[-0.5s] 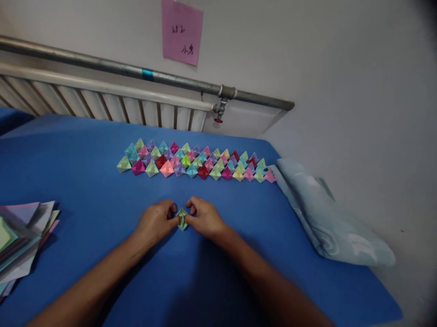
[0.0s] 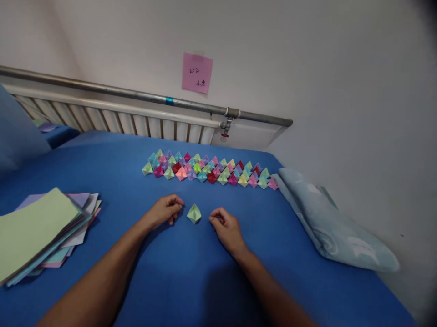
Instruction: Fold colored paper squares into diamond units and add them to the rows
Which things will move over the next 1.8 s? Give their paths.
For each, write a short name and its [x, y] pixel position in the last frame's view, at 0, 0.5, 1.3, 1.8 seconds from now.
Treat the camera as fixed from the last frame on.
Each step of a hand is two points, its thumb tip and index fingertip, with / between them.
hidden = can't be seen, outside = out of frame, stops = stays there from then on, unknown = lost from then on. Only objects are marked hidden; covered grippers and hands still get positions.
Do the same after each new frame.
right hand: [210, 216]/[211, 218] [209, 215]/[210, 218] [196, 226]/[196, 218] [195, 223]/[194, 222]

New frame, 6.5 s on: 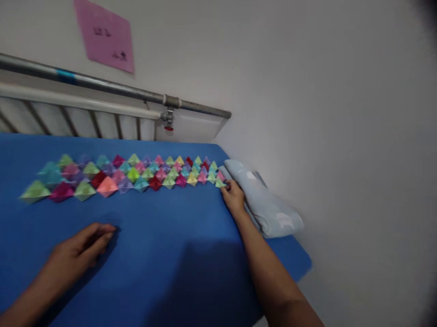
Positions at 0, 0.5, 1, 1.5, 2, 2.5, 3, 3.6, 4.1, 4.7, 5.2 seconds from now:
light green origami diamond: [220, 183] [220, 183] [220, 183] [224, 183] [201, 190] [164, 194] [141, 197] [136, 194] stops
left hand: [119, 232]/[119, 230] [112, 234]/[119, 231] [115, 233]/[119, 232] [120, 233]/[121, 230] [122, 228]/[123, 226] [121, 228]/[124, 227] [121, 228]/[125, 227] [121, 227]/[125, 227] [121, 220]/[127, 209] [129, 214]/[133, 203] [123, 212]/[130, 205]

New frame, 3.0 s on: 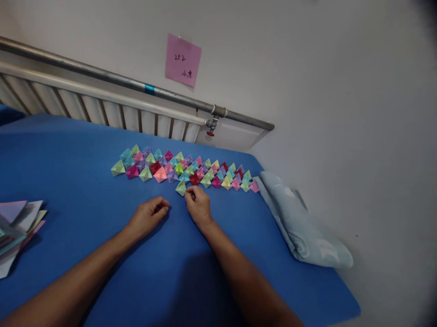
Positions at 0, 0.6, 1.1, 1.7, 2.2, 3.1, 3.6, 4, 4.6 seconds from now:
stack of colored paper: [16, 233] [16, 233] [16, 233] [16, 233] [16, 233] [16, 233] outside outside outside
left hand: [169, 208]/[169, 209] [168, 208]/[169, 209] [166, 203]/[170, 195] [171, 200]/[174, 192] [167, 197]/[172, 193] outside outside outside outside
right hand: [188, 192]/[185, 194] [181, 188]/[178, 188] [177, 198]/[176, 195] [176, 198]/[175, 194] [181, 196]/[178, 197] [187, 252]/[185, 250] stops

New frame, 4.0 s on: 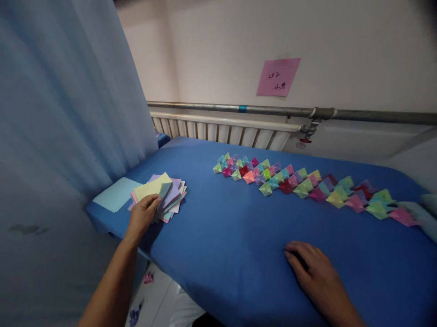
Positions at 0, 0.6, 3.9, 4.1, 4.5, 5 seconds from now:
pale yellow paper square: [152, 189] [155, 190] [168, 189] [169, 188] [167, 186] [161, 183]
left hand: [161, 197]/[161, 198] [171, 204]/[166, 192] unknown
right hand: [286, 251]/[282, 251] [287, 251]/[282, 250] [173, 189]/[178, 182] [176, 193]/[178, 187] [209, 211]/[207, 205] [214, 219]/[211, 212]

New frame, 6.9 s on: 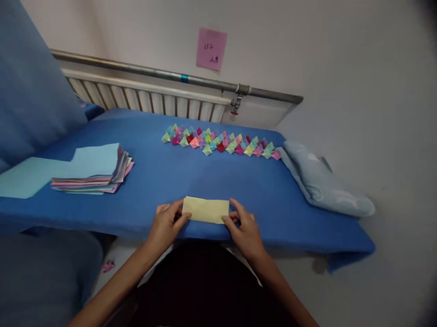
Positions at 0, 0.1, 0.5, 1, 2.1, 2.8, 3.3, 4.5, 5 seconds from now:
pale yellow paper square: [206, 210] [207, 209] [206, 210] [206, 209] [207, 210] [206, 217] [198, 218] [199, 216] [198, 213]
left hand: [187, 212]/[188, 203] [188, 209]/[188, 200] [190, 207]/[188, 197] [200, 225]/[215, 221] [189, 226]/[202, 222] [205, 231]/[211, 227] [194, 241]/[201, 238] [198, 237]/[206, 225] [200, 230]/[203, 226]
right hand: [225, 214]/[226, 199] [226, 213]/[228, 197] [227, 215]/[223, 204] [225, 215]/[219, 214] [227, 194]/[219, 201] [222, 216]/[217, 211] [224, 234]/[216, 225] [219, 238]/[213, 227] [221, 227]/[216, 225]

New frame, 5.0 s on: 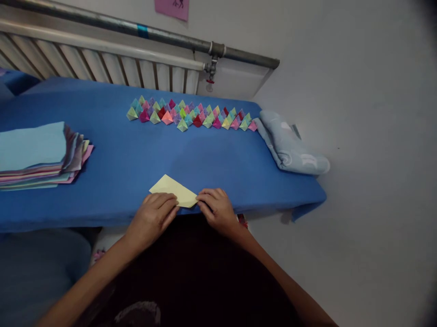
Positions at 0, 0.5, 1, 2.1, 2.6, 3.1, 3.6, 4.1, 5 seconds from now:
pale yellow paper square: [174, 192] [175, 190] [174, 190] [173, 191] [184, 201] [186, 198] [188, 197] [185, 191] [183, 190]
left hand: [177, 207]/[180, 203] [176, 199]/[175, 201] [175, 197]/[172, 204] [177, 208]/[180, 202] [176, 191]/[177, 191] [178, 199]/[184, 201] [180, 208]/[185, 205] [181, 202]/[183, 203] [178, 206]/[192, 199]
right hand: [198, 201]/[194, 200] [199, 195]/[198, 200] [199, 195]/[200, 199] [193, 205]/[190, 207] [185, 193]/[183, 179] [191, 189]/[181, 179] [202, 208]/[196, 202] [202, 198]/[201, 201] [203, 198]/[196, 195]

